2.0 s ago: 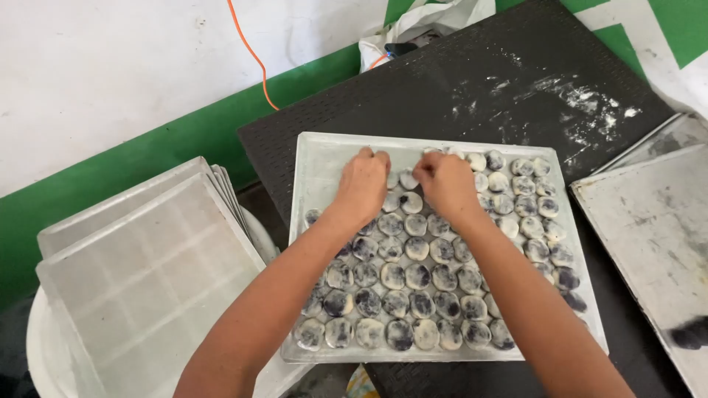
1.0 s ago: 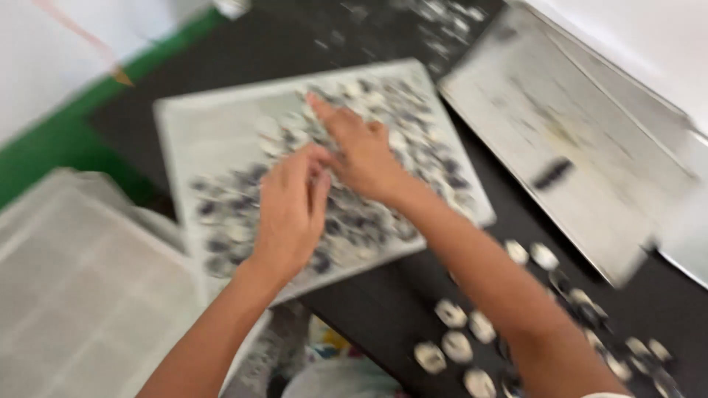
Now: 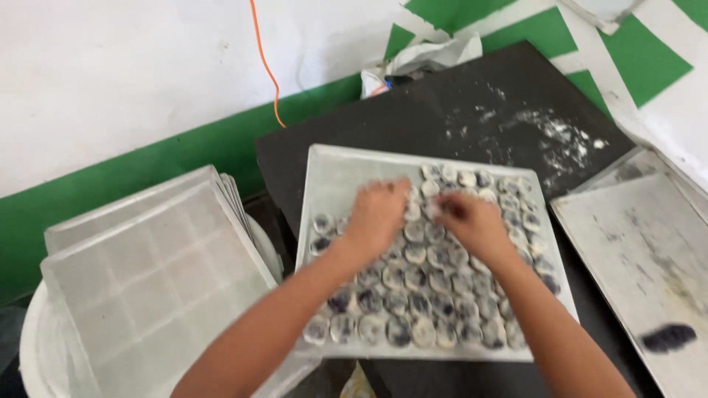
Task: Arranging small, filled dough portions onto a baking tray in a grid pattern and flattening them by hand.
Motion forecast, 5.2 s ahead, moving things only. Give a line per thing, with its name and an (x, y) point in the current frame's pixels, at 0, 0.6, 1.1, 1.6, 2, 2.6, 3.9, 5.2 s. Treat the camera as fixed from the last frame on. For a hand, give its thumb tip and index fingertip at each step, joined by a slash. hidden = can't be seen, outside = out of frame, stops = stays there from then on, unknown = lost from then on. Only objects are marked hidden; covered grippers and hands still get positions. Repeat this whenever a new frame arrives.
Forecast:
filled dough round: (435, 208) (405, 172) stops
filled dough round: (407, 192) (388, 163) (391, 167) (389, 171) stops
filled dough round: hidden hidden hidden outside outside (431, 338) hidden hidden
filled dough round: hidden hidden hidden outside outside (397, 299) (346, 208) hidden
left hand: (396, 211)/(399, 196) (392, 174)/(389, 164) (394, 176)/(391, 164) (435, 238)/(443, 212) outside (403, 301)/(398, 303) (348, 196)/(347, 181) (355, 197)/(353, 192)
right hand: (439, 218)/(440, 202) (406, 173)/(407, 165) (380, 200)/(404, 166) (409, 210)/(417, 166) (598, 395)/(601, 374) (433, 320)/(435, 306) (336, 235)/(363, 200) (387, 220)/(392, 210)

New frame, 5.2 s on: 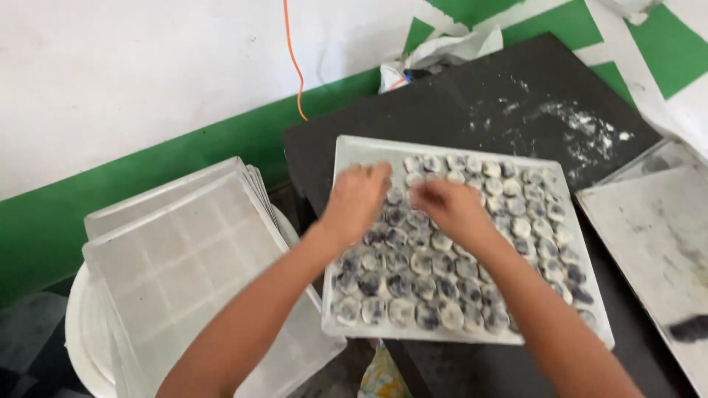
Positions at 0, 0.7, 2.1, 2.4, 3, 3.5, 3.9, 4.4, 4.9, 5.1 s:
filled dough round: (414, 197) hidden hidden (401, 180) stops
filled dough round: (387, 182) (380, 170) hidden hidden (377, 177) stops
filled dough round: hidden hidden (570, 335) (407, 160) (391, 156) (398, 161) (404, 165) (412, 171) stops
filled dough round: hidden hidden outside (384, 147) (373, 154) hidden hidden hidden hidden (386, 167)
left hand: (385, 181)/(383, 177) (384, 173)/(380, 163) outside (386, 157)/(385, 144) (379, 159)/(378, 149) (357, 140)/(361, 121) (430, 288)/(445, 274) outside outside outside
right hand: (415, 204)/(420, 195) (384, 195)/(396, 159) (573, 348)/(569, 328) (406, 174)/(410, 161) (392, 160)/(393, 151) (347, 185)/(366, 151) (512, 289)/(501, 270) outside outside outside

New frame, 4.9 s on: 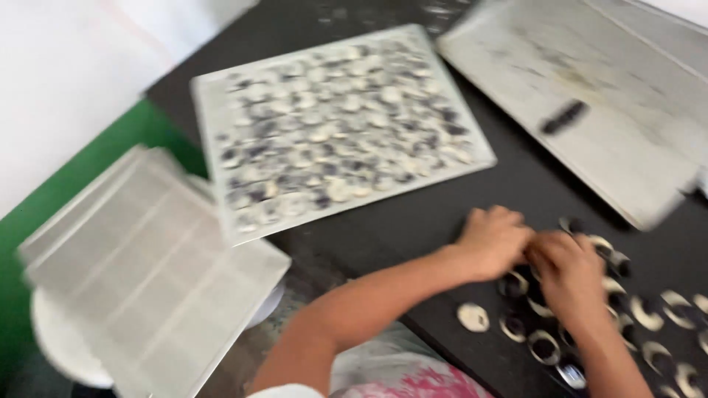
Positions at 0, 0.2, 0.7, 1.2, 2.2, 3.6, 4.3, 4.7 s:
filled dough round: (527, 249) (529, 251) (509, 234) (496, 252) (469, 254) (476, 256) stops
filled dough round: hidden hidden hidden hidden hidden (577, 227) (575, 214) (547, 219)
left hand: (531, 257)/(526, 246) (518, 251)/(525, 240) (517, 242)/(512, 239) (499, 241)/(495, 244) (462, 260)/(467, 251) (571, 231)/(570, 222) (578, 209)/(570, 211) (543, 215)/(546, 218)
right hand: (534, 251)/(528, 247) (525, 265)/(531, 241) (501, 255)/(520, 229) (500, 260)/(511, 244) (461, 258)/(470, 250) (575, 242)/(590, 219) (566, 214)/(581, 211) (559, 224)/(567, 213)

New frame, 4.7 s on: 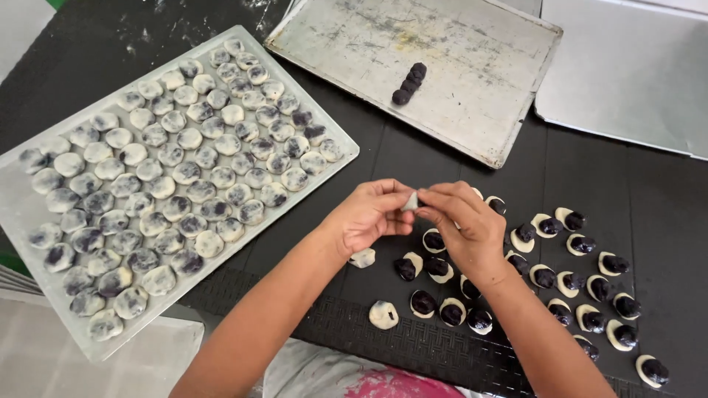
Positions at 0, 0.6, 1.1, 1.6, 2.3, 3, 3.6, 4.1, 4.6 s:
filled dough round: (362, 256) (362, 256) (362, 256) (362, 256) (364, 258) (367, 259) (365, 261) (181, 304) (15, 379)
filled dough round: (410, 201) (395, 203) (391, 194) (397, 199) (396, 200) (396, 200) (398, 202) (269, 236) (14, 212)
left hand: (411, 194)/(415, 195) (385, 199)/(395, 170) (387, 196)/(387, 195) (397, 202)/(393, 198) (404, 245)/(399, 235) (371, 258)/(369, 235) (370, 270)/(366, 242) (176, 319)/(169, 296) outside/(4, 373)
right hand: (417, 208)/(419, 195) (395, 197)/(401, 195) (391, 199)/(393, 191) (398, 205)/(403, 200) (370, 167)/(372, 126) (429, 214)/(417, 207) (401, 199)/(395, 180) (275, 238)/(267, 226) (15, 197)/(16, 199)

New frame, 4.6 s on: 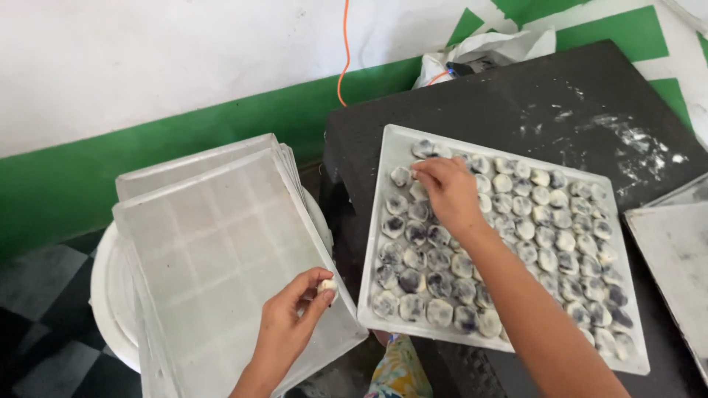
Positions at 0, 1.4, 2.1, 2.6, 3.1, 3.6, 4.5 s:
filled dough round: (327, 287) (406, 157) (397, 162) (407, 162) (402, 163) (402, 156) (402, 145)
left hand: (330, 292)/(332, 280) (411, 163)/(417, 146) (392, 155)/(393, 145) (407, 168)/(412, 156) (403, 169)/(406, 155) (389, 154)/(399, 145) (378, 191)/(384, 171)
right hand: (419, 172)/(414, 171) (422, 196)/(428, 172) (385, 196)/(403, 159) (404, 198)/(423, 166) (392, 201)/(417, 162) (385, 193)/(402, 155) (373, 237)/(399, 190)

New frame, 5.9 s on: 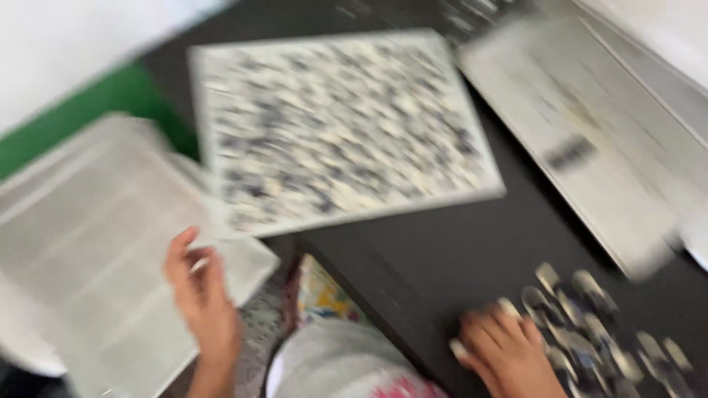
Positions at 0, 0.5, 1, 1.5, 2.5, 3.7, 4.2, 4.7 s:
metal baking tray of dough rounds: (341, 130) (340, 127) (335, 118) (334, 114) (317, 116) (323, 65) stops
filled dough round: (459, 349) (277, 109) (227, 60) (224, 44) (218, 12) stops
left hand: (212, 258)/(191, 236) (190, 200)/(205, 194) (203, 196)/(218, 195) (215, 195)/(222, 191) (322, 166)/(330, 136) (410, 141)/(410, 92) (401, 103)/(400, 54) (395, 88)/(401, 40)
right hand: (460, 353)/(463, 330) (285, 117)/(279, 113) (244, 59)/(234, 48) (192, 77)/(194, 31) (456, 179)/(454, 169) (388, 141)/(413, 92) (386, 104)/(411, 52) (383, 100)/(406, 51)

